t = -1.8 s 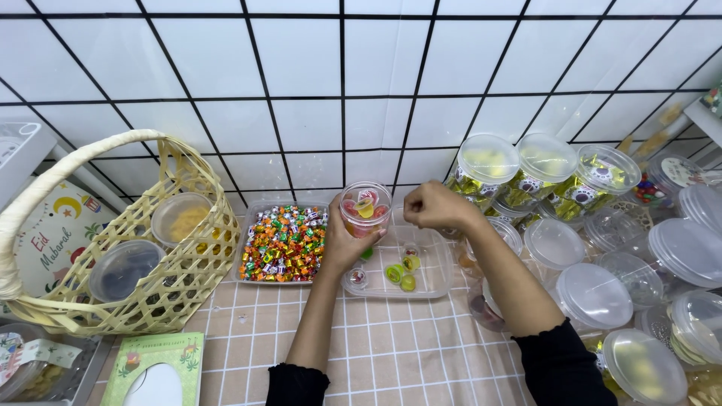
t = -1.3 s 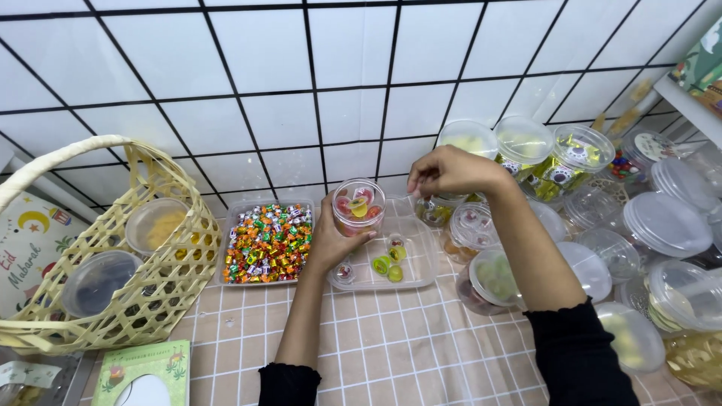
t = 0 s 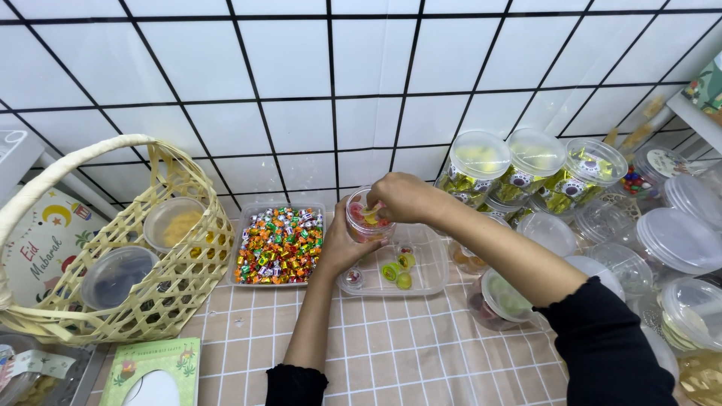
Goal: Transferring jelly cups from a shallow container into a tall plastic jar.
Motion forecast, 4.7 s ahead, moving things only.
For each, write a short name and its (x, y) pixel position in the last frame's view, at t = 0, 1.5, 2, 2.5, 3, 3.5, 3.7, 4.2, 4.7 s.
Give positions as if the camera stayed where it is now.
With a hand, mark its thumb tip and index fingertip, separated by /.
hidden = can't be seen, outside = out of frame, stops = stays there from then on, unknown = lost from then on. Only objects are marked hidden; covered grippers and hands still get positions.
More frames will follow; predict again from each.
yellow jelly cup: (371, 217) hidden (370, 220) (369, 214) (366, 212) (363, 207) (367, 207) (363, 213) (357, 209)
left hand: (387, 246)/(356, 196) (388, 245)/(355, 195) (389, 245)/(355, 195) (388, 245)/(355, 196) (387, 243)/(351, 192) (386, 244)/(349, 193) (387, 243)/(350, 192) (379, 236)/(342, 192) (378, 230)/(337, 192)
right hand: (381, 212)/(372, 207) (367, 221)/(366, 212) (368, 211)/(369, 208) (371, 219)/(373, 211) (373, 221)/(363, 210) (369, 214)/(360, 201) (368, 214)/(361, 202) (393, 194)/(389, 195) (407, 247)/(404, 243)

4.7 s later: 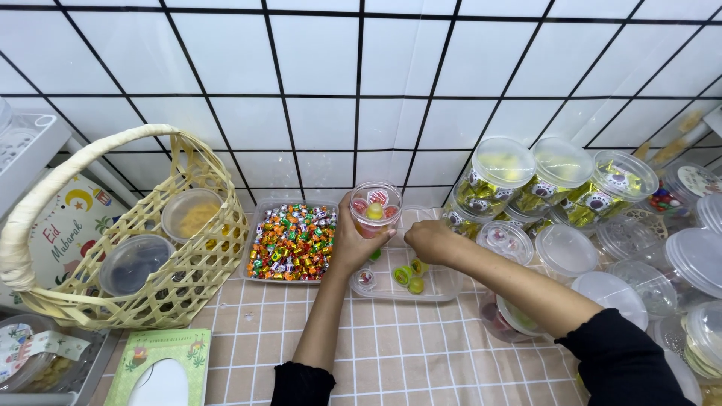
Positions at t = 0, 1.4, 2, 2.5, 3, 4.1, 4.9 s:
green jelly cup: (403, 275) (403, 275) (403, 275) (403, 275) (403, 275) (407, 278) (389, 199)
right hand: (421, 252)/(418, 247) (367, 201)/(362, 199) (372, 213)/(360, 200) (376, 216)/(362, 198) (377, 217)/(362, 202) (413, 273)/(407, 271) (395, 190)/(387, 190)

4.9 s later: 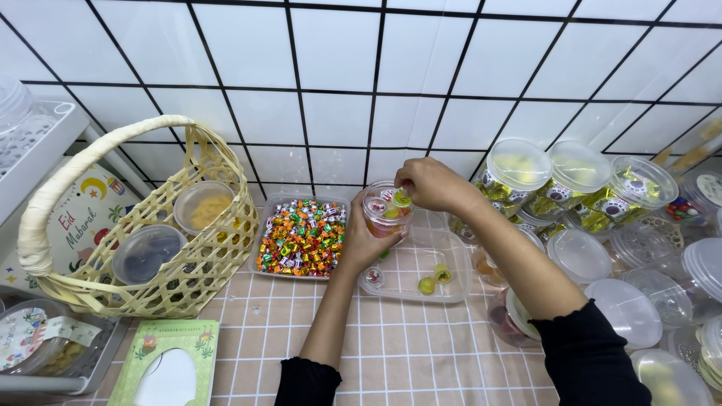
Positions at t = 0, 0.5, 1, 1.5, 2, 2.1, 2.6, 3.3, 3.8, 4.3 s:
yellow jelly cup: (426, 285) (426, 285) (426, 285) (418, 270) (385, 188) stops
yellow jelly cup: (442, 273) (442, 273) (442, 273) (442, 273) (442, 273) (442, 273) (442, 273) (438, 285) (400, 196) (393, 208)
right hand: (407, 188)/(400, 188) (415, 199)/(400, 194) (432, 247)/(426, 245) (416, 283)/(407, 272) (388, 194)/(390, 183) (385, 200)/(389, 190) (409, 196)/(399, 197) (434, 288)/(429, 286) (398, 195)/(391, 188) (399, 206)/(397, 204)

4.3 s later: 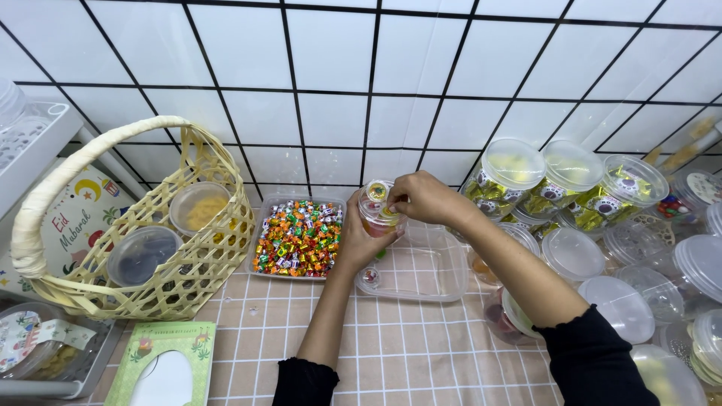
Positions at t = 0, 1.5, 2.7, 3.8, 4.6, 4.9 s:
clear round jar lid: hidden hidden (404, 194) (392, 206) stops
left hand: (402, 234)/(363, 191) (402, 235)/(362, 193) (402, 236)/(363, 194) (408, 245)/(374, 191) stops
right hand: (394, 207)/(392, 205) (420, 200)/(425, 203) (394, 199)/(404, 188) (386, 230)/(382, 185) (380, 234)/(379, 192) (384, 236)/(376, 190)

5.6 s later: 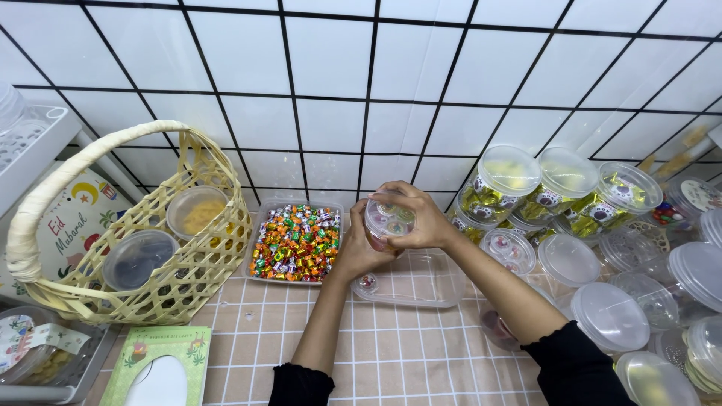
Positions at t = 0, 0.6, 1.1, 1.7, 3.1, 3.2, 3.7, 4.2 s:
right hand: (382, 240)/(372, 198) (382, 239)/(372, 199) (369, 233)/(376, 191) (379, 239)/(377, 193) (392, 243)/(377, 196) (389, 243)/(377, 196) (369, 236)/(379, 192) (369, 236)/(366, 198)

